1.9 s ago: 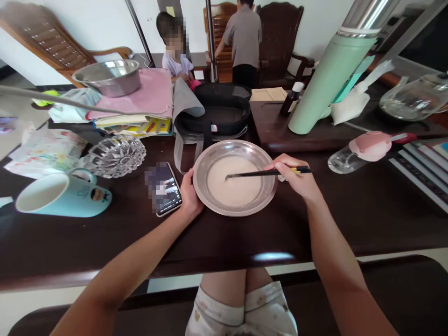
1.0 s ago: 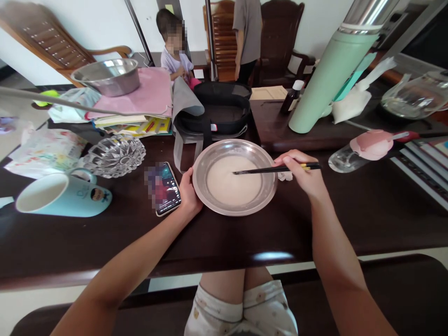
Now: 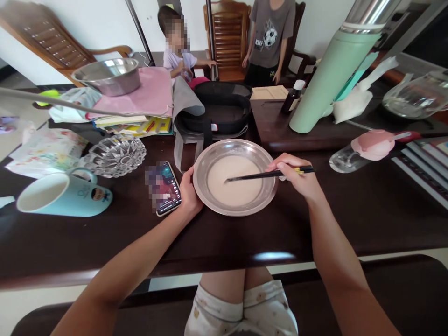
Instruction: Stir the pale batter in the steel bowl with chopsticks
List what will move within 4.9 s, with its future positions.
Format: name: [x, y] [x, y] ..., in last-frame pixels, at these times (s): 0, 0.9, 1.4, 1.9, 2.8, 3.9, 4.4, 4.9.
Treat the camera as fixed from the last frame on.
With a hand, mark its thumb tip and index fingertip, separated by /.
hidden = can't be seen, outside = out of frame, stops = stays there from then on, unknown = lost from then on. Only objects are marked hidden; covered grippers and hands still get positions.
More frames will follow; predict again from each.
pair of black chopsticks: [270, 175] [283, 174] [272, 177] [276, 171] [280, 176] [280, 174] [270, 174] [279, 171]
left hand: [194, 166]/[201, 168] [195, 166]/[201, 168] [195, 166]/[201, 168] [196, 165]/[202, 168] [195, 166]/[201, 170] [203, 154]/[200, 157] stops
right hand: [278, 163]/[272, 169] [286, 156]/[277, 164] [280, 162]/[273, 168] [281, 158]/[275, 165] [284, 157]/[276, 163] [284, 154]/[276, 162] [278, 160]/[272, 166] [286, 153]/[278, 161]

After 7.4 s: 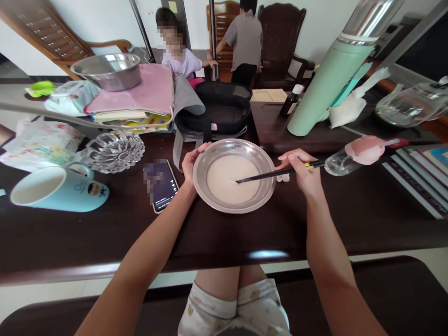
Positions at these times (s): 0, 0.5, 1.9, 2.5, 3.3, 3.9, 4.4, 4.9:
pair of black chopsticks: [281, 172] [267, 174] [278, 174] [270, 169] [276, 170] [267, 172] [276, 170] [274, 176]
right hand: [285, 153]/[277, 161] [276, 159]/[270, 165] [282, 155]/[275, 163] [276, 159]/[270, 165] [279, 157]/[273, 164] [274, 161]/[269, 167] [280, 156]/[274, 164] [279, 159]/[271, 165]

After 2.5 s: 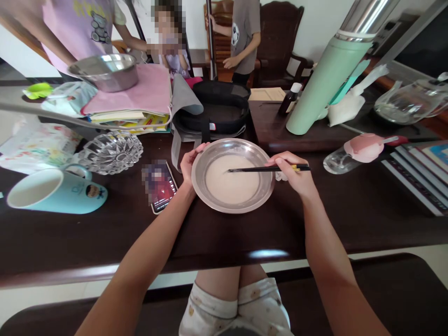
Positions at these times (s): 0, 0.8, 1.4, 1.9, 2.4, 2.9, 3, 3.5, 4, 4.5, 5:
pair of black chopsticks: [269, 169] [275, 170] [266, 172] [275, 169] [274, 176] [265, 174] [273, 171] [278, 175] [266, 175] [271, 170] [275, 174]

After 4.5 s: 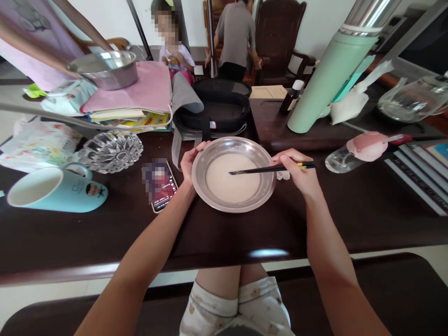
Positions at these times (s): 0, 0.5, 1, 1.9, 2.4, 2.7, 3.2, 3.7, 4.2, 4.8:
pair of black chopsticks: [272, 169] [276, 173] [265, 173] [277, 169] [278, 174] [280, 169] [270, 176] [268, 169] [281, 172] [270, 168]

